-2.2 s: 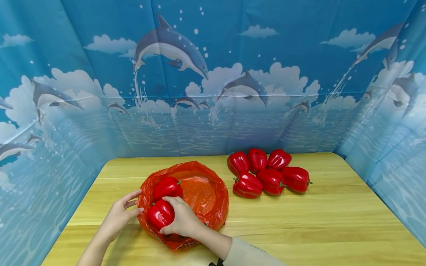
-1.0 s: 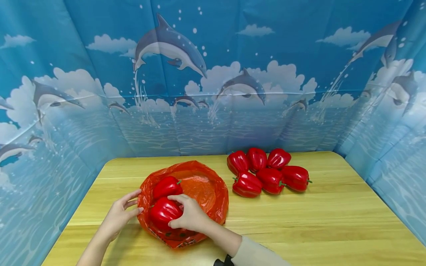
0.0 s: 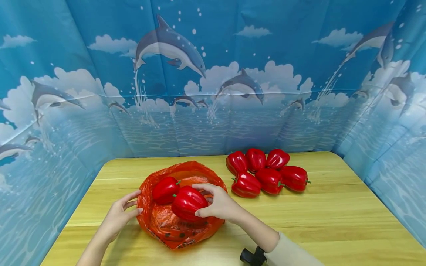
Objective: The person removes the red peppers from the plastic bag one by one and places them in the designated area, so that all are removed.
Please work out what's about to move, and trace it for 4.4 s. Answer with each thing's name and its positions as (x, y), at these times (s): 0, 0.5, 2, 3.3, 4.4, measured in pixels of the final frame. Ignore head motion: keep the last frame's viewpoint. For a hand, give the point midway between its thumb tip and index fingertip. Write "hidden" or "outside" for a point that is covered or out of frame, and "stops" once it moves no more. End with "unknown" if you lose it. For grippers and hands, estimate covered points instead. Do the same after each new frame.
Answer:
red bell pepper: (190, 205) (208, 202) (254, 209) stops
right hand: (199, 199) (218, 196) (264, 205) (264, 205) (257, 183)

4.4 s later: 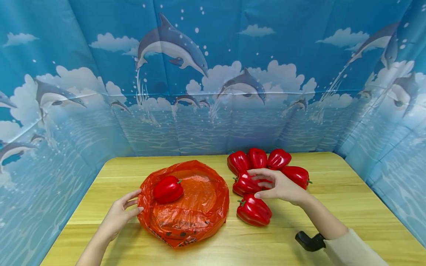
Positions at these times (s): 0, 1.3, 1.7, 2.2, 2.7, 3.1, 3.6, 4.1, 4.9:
red bell pepper: (168, 190) (168, 190) (168, 190) (167, 189) (168, 189) (168, 190) (170, 187) (176, 187) (200, 191)
right hand: (259, 183) (191, 171) (182, 176) (176, 180) (175, 183) (175, 184) (177, 181) (186, 181) (210, 183)

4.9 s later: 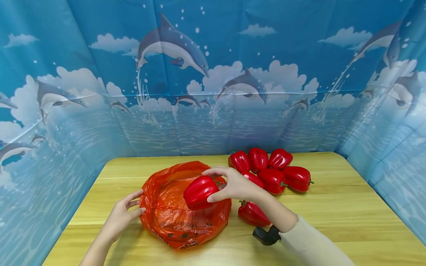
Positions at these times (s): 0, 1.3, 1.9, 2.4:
red bell pepper: (201, 193) (262, 190) (282, 194) hidden
right hand: (212, 185) (276, 184) (295, 187) unknown

